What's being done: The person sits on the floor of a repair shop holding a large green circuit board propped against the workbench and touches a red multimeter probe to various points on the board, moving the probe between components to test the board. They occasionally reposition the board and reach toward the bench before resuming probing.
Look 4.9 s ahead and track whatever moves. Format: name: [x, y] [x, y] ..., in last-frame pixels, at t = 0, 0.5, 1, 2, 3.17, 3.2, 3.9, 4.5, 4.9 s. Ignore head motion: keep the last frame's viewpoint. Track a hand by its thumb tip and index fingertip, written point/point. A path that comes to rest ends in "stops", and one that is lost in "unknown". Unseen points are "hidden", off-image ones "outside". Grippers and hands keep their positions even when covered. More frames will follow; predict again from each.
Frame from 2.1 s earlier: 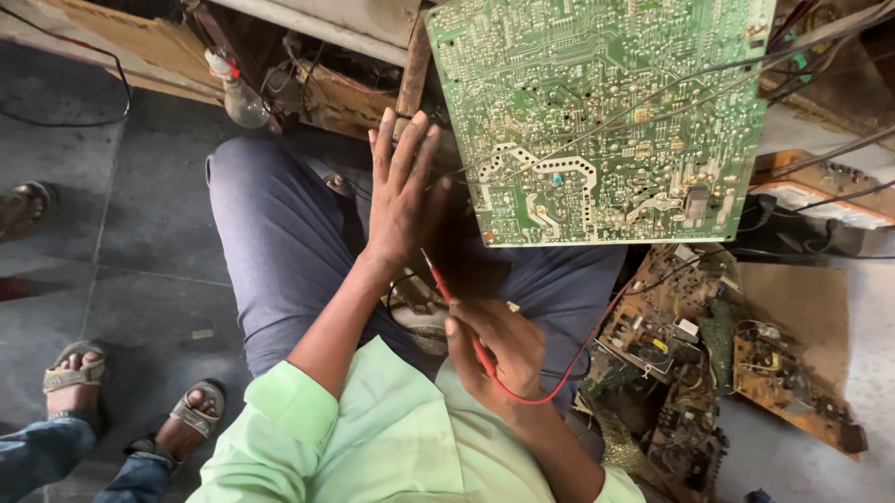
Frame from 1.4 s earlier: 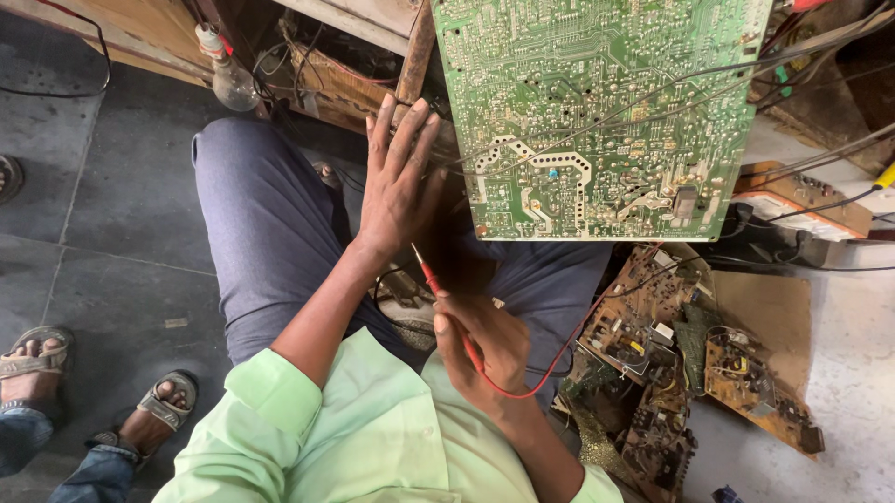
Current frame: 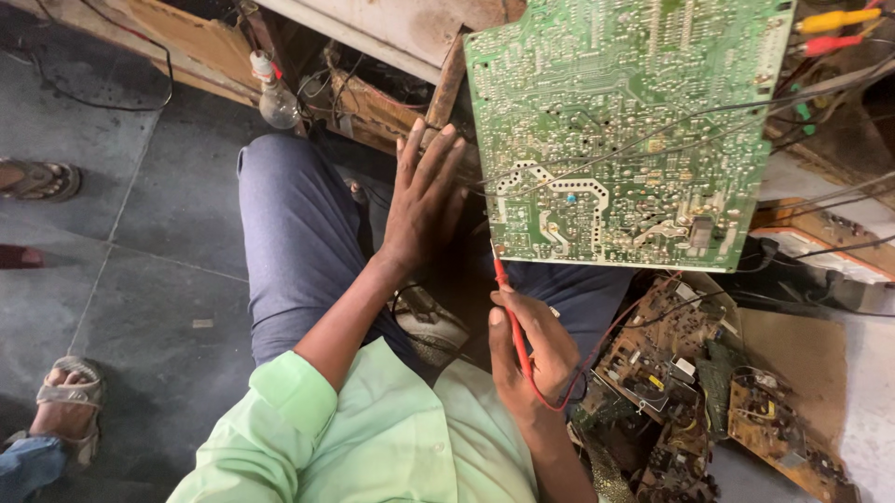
red multimeter probe: [512, 310] [494, 278] [487, 307] [484, 319] [538, 273] [544, 270] [570, 235] [594, 224] [590, 227]
left hand: [461, 190]/[462, 142] [451, 170]/[457, 125] [461, 184]/[469, 143] [478, 182]/[488, 143] [489, 151]/[500, 106] [489, 150]/[500, 106] [488, 137]/[498, 90] [485, 131]/[491, 85] [484, 130]/[491, 85]
right hand: [496, 307]/[504, 286] [480, 273]/[487, 254] [474, 305]/[478, 287] [473, 318]/[476, 304] [525, 260]/[530, 247] [529, 257]/[535, 245] [558, 223]/[562, 208] [578, 204]/[585, 188] [574, 203]/[582, 189]

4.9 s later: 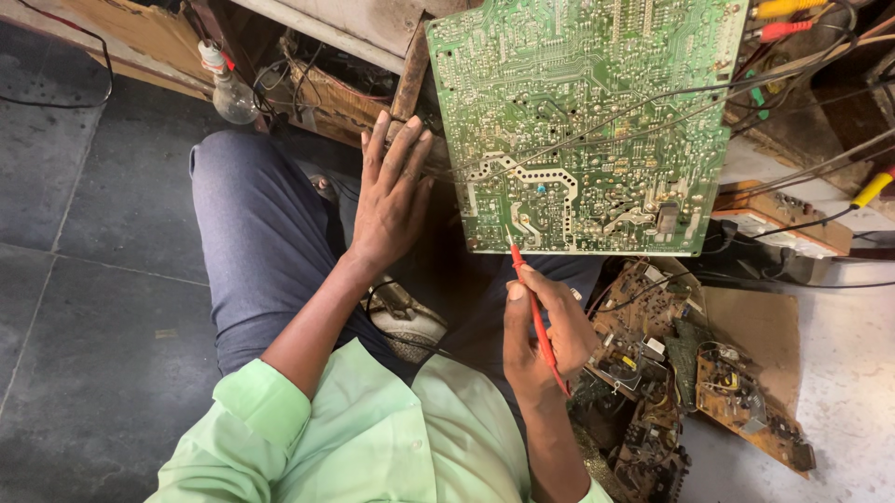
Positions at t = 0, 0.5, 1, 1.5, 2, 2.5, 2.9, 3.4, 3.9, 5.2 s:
red multimeter probe: [536, 309] [564, 290] [623, 263] [615, 230] [616, 224] [610, 229] [621, 232] [618, 238] [617, 225] [658, 291]
left hand: [426, 180]/[428, 137] [433, 172]/[437, 126] [439, 163]/[442, 118] [440, 156]/[443, 113] [441, 158]/[444, 114] [442, 161]/[447, 118] [446, 163]/[449, 120] [449, 166]/[452, 125] [447, 164]/[453, 122] [473, 215]/[472, 177]
right hand: [518, 282]/[526, 266] [549, 264]/[564, 253] [607, 229]/[626, 221] [600, 201]/[614, 189] [603, 198]/[617, 184] [597, 199]/[613, 187] [603, 205]/[620, 193] [605, 207]/[621, 195] [601, 195]/[618, 183] [644, 269]/[659, 260]

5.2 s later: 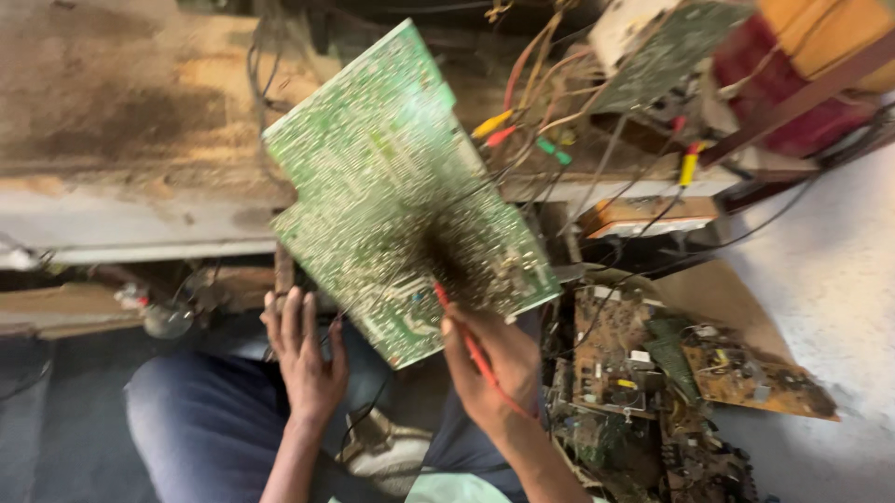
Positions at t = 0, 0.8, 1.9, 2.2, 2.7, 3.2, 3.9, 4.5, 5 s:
red multimeter probe: [464, 335] [481, 363] [512, 310] [521, 311] [504, 299] [653, 381] [840, 329] [786, 87] [790, 62]
left hand: [332, 327]/[309, 297] [342, 340]/[318, 311] [412, 308]/[381, 283] [413, 312]/[387, 284] [400, 286]/[380, 264] [433, 336]/[410, 300] [436, 320]/[415, 290] [437, 302]/[416, 271] [434, 283]/[421, 250]
right hand: [445, 321]/[450, 308] [458, 336]/[462, 322] [505, 315]/[505, 299] [514, 314]/[514, 297] [506, 302]/[511, 285] [634, 363]/[642, 346] [842, 337]/[843, 284] [771, 67]/[796, 49] [779, 15]/[777, 16]

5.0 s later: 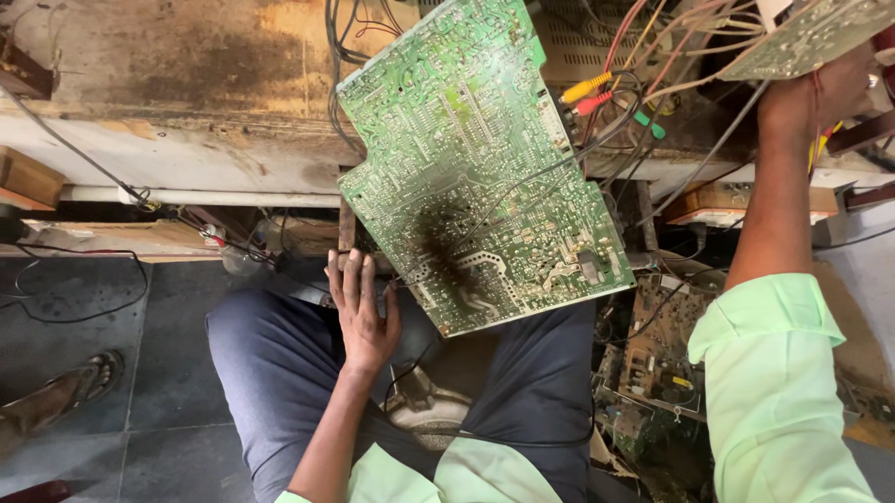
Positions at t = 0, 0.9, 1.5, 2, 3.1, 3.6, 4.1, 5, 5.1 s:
red multimeter probe: [815, 87] [690, 308] [595, 316] [586, 304] [580, 303] [581, 295] [578, 281] [592, 264] [593, 268]
left hand: [386, 287]/[369, 259] [379, 285]/[360, 253] [378, 287]/[360, 254] [377, 284]/[359, 251] [381, 284]/[362, 252] [382, 279]/[363, 249] [384, 272]/[362, 241] [389, 262]/[369, 230] [389, 263]/[368, 229]
right hand: [810, 28]/[810, 27] [674, 284]/[697, 263] [567, 286]/[578, 274] [559, 274]/[568, 261] [553, 272]/[561, 260] [552, 266]/[562, 253] [554, 253]/[562, 241] [564, 238]/[574, 224] [565, 237]/[574, 221]

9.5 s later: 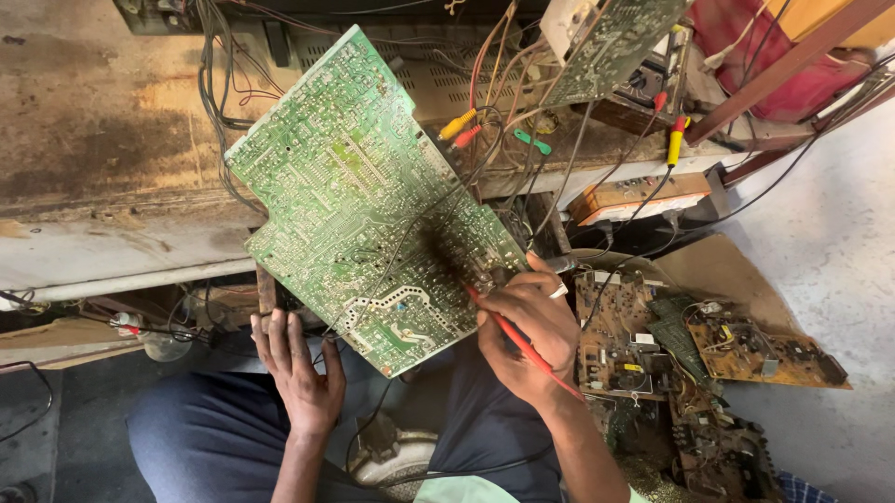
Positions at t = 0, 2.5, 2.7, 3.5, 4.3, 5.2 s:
red multimeter probe: [513, 334] hidden hidden [346, 209] [354, 197] [365, 196]
left hand: [324, 342]/[293, 316] [192, 250]/[151, 222] [221, 251]/[181, 231] [211, 239]/[187, 212] [222, 230]/[197, 208] [229, 227]/[199, 201]

